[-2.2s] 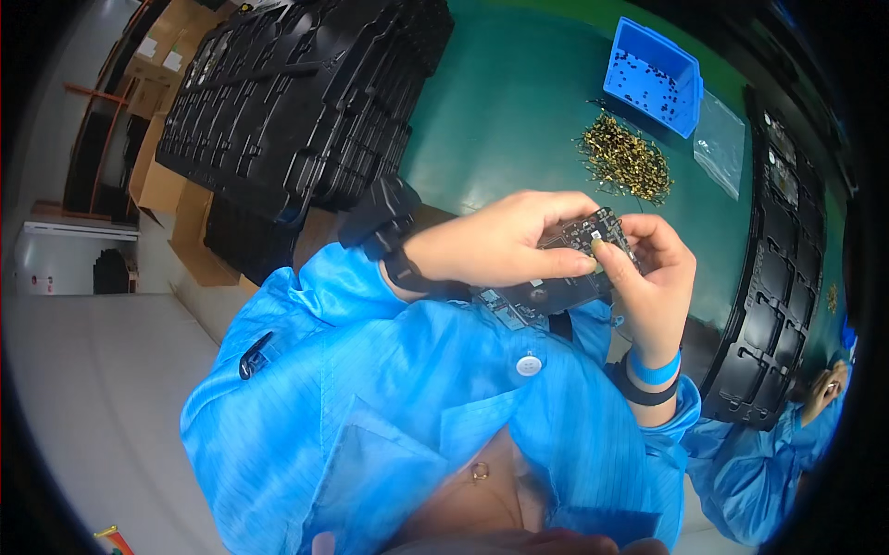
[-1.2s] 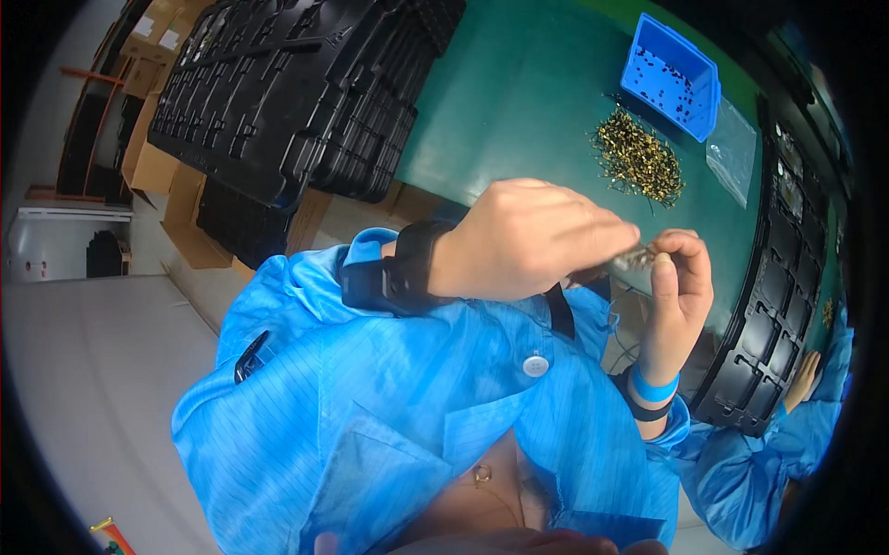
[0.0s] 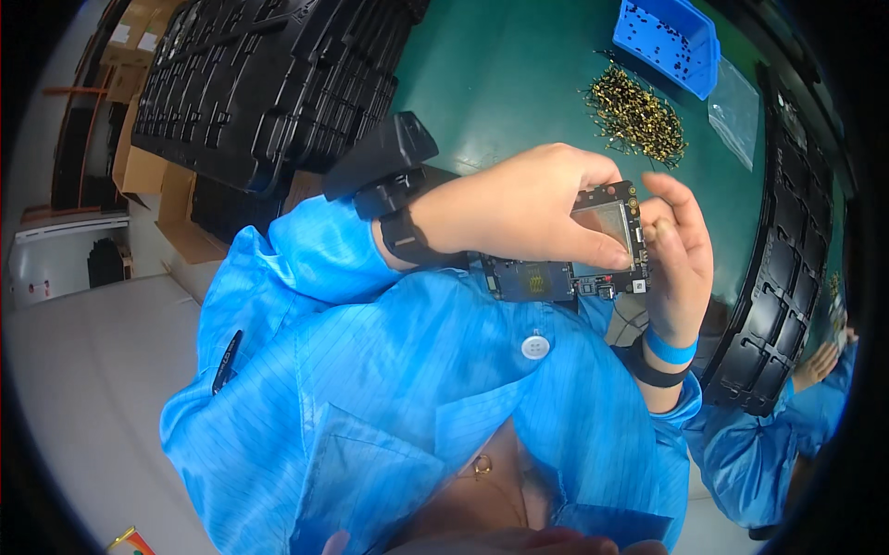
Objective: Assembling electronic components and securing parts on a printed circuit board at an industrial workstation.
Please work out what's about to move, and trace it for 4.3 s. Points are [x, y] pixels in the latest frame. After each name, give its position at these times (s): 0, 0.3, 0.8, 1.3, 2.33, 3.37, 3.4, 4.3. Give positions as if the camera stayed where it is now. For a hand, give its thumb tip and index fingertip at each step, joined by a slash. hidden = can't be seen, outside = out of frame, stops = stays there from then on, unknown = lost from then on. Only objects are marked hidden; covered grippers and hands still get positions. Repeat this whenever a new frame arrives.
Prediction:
black printed circuit board: [576, 257] [580, 257] [573, 270] [574, 273] [575, 276] [575, 278] stops
left hand: [608, 267]/[608, 218] [617, 259]/[621, 228] [639, 252]/[646, 236] [642, 252]/[646, 242] [649, 267]/[641, 245] [649, 274]/[623, 253] [648, 274]/[622, 253] [638, 285]/[608, 263]
right hand: [660, 234]/[647, 179] [664, 272]/[660, 225] [644, 292]/[663, 248] [646, 294]/[661, 263] [672, 270]/[659, 266] [665, 274]/[658, 268] [664, 274]/[659, 268] [664, 278]/[658, 275]

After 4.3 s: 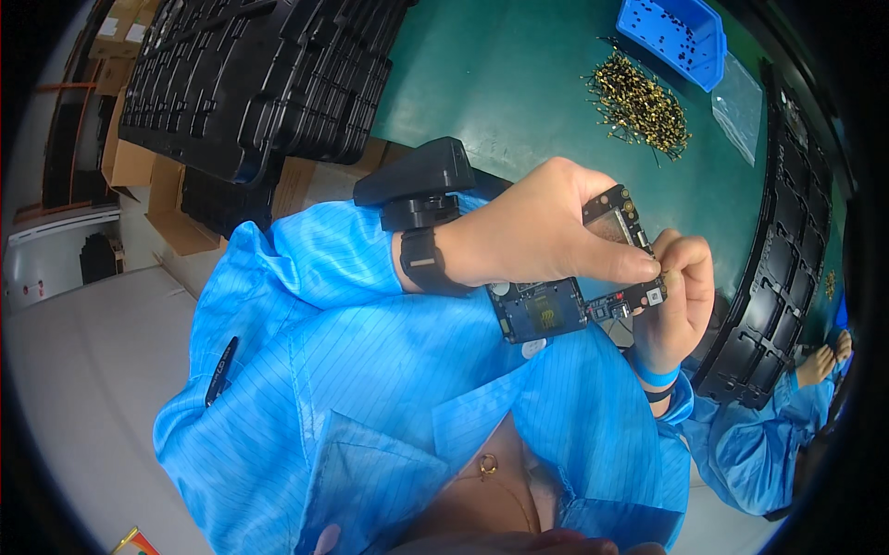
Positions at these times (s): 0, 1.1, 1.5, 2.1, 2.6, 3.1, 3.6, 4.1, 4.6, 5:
black printed circuit board: [578, 276] [578, 273] [576, 272] [609, 234] [593, 259] [596, 265] [601, 266] [606, 259] [604, 258] [601, 239]
left hand: [644, 279]/[613, 255] [638, 269]/[637, 231] [643, 261]/[634, 232] [644, 213]/[642, 185] [624, 248]/[647, 209] [626, 244]/[648, 214] [627, 250]/[655, 220] [630, 257]/[649, 221] [630, 256]/[650, 221] [640, 199]/[636, 163]
right hand: [670, 272]/[664, 269] [678, 267]/[660, 264] [688, 280]/[667, 257] [663, 243]/[682, 223] [649, 237]/[662, 216] [659, 235]/[683, 206] [657, 246]/[667, 220] [647, 249]/[655, 235] [651, 249]/[661, 235] [698, 225]/[707, 188]

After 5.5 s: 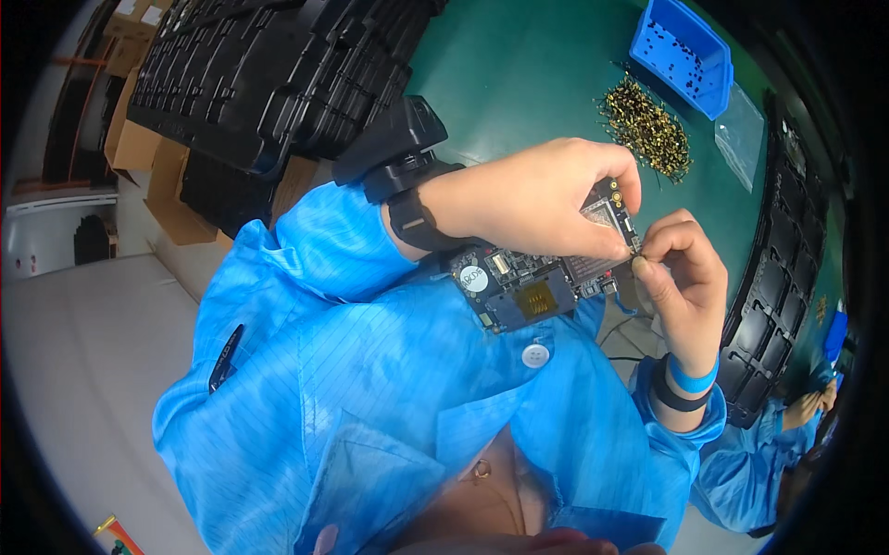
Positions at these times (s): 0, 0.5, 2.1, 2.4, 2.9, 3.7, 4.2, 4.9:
black printed circuit board: [553, 264] [557, 267] [556, 287] [559, 290] [551, 294] [549, 281] stops
left hand: [617, 253]/[619, 209] [626, 264]/[639, 224] [616, 293]/[610, 276] [616, 293]/[612, 276] [612, 293]/[611, 277] [611, 276]/[606, 260] [615, 277]/[607, 260] [609, 280]/[607, 258]
right hand: [636, 265]/[649, 249] [653, 269]/[663, 265] [648, 296]/[661, 281] [647, 300]/[641, 282] [640, 300]/[632, 299] [644, 281]/[646, 277] [639, 286]/[651, 280] [640, 285]/[652, 282]

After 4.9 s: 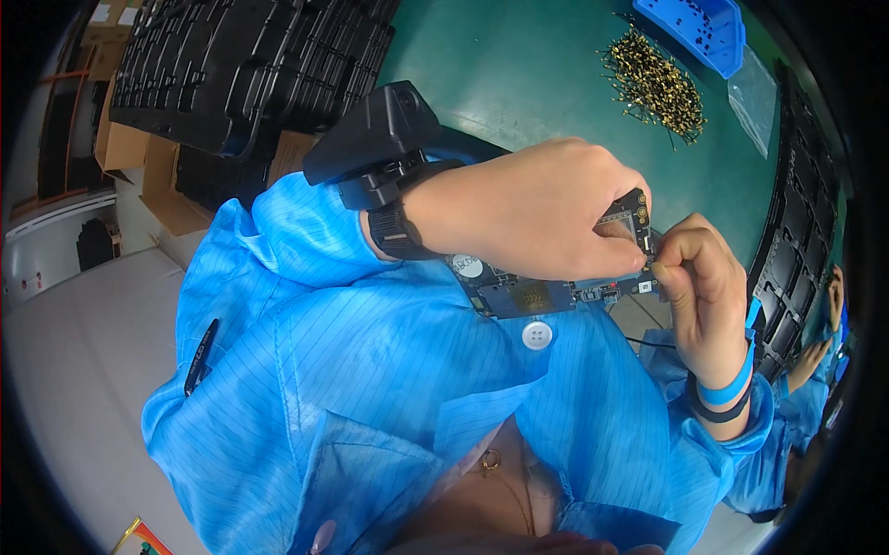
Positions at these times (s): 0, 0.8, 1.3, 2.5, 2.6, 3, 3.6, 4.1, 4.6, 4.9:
left hand: [622, 262]/[620, 235] [622, 266]/[620, 243] [626, 265]/[626, 234] [622, 267]/[623, 235] [622, 267]/[623, 235] [622, 267]/[621, 237] [622, 272]/[615, 254] [628, 278]/[621, 259] stops
right hand: [655, 267]/[668, 265] [653, 278]/[668, 263] [655, 273]/[667, 269] [656, 272]/[668, 268] [656, 272]/[668, 268] [657, 271]/[668, 268] [659, 273]/[669, 268] [661, 275]/[670, 269] [661, 286]/[672, 269] [659, 290]/[652, 275]

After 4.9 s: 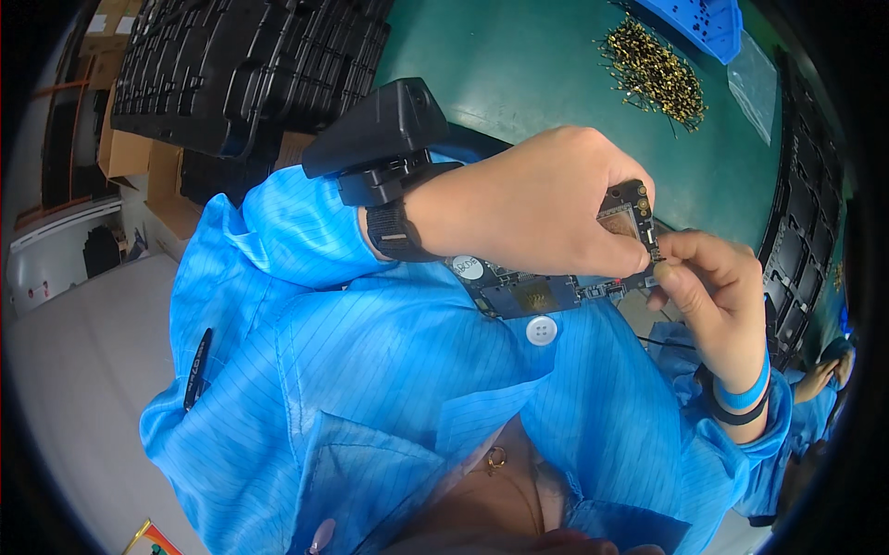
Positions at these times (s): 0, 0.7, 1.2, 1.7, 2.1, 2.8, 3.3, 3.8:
black printed circuit board: [560, 264] [562, 272] [571, 278] [574, 280] [554, 260] [557, 246] [556, 247] [545, 253]
left hand: [626, 263]/[621, 247] [623, 269]/[616, 248] [631, 277]/[625, 252] [630, 274]/[627, 253] [623, 262]/[619, 238] [620, 248]/[618, 230] [628, 247]/[633, 232] [612, 261]/[610, 241]
right hand: [658, 272]/[651, 257] [658, 276]/[651, 270] [664, 284]/[658, 274] [665, 281]/[659, 276] [655, 275]/[643, 261] [664, 263]/[664, 244] [662, 259]/[660, 231] [651, 276]/[656, 245]

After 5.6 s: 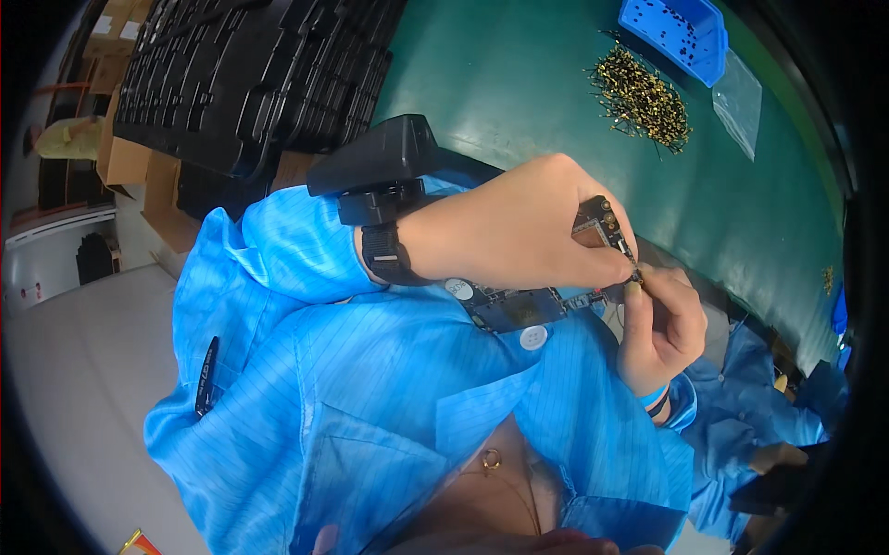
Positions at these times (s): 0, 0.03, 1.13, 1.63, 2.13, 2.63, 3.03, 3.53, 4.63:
black printed circuit board: [550, 280] [550, 280] [555, 282] [555, 284] [556, 284] [549, 277] [585, 184] [585, 159] [563, 199]
right hand: [628, 286]/[639, 274] [628, 284]/[640, 273] [631, 295]/[647, 283] [629, 296]/[648, 285] [628, 292]/[647, 286] [618, 284]/[638, 274] [651, 216]/[661, 173] [629, 173]/[628, 145] [609, 183]/[608, 177]

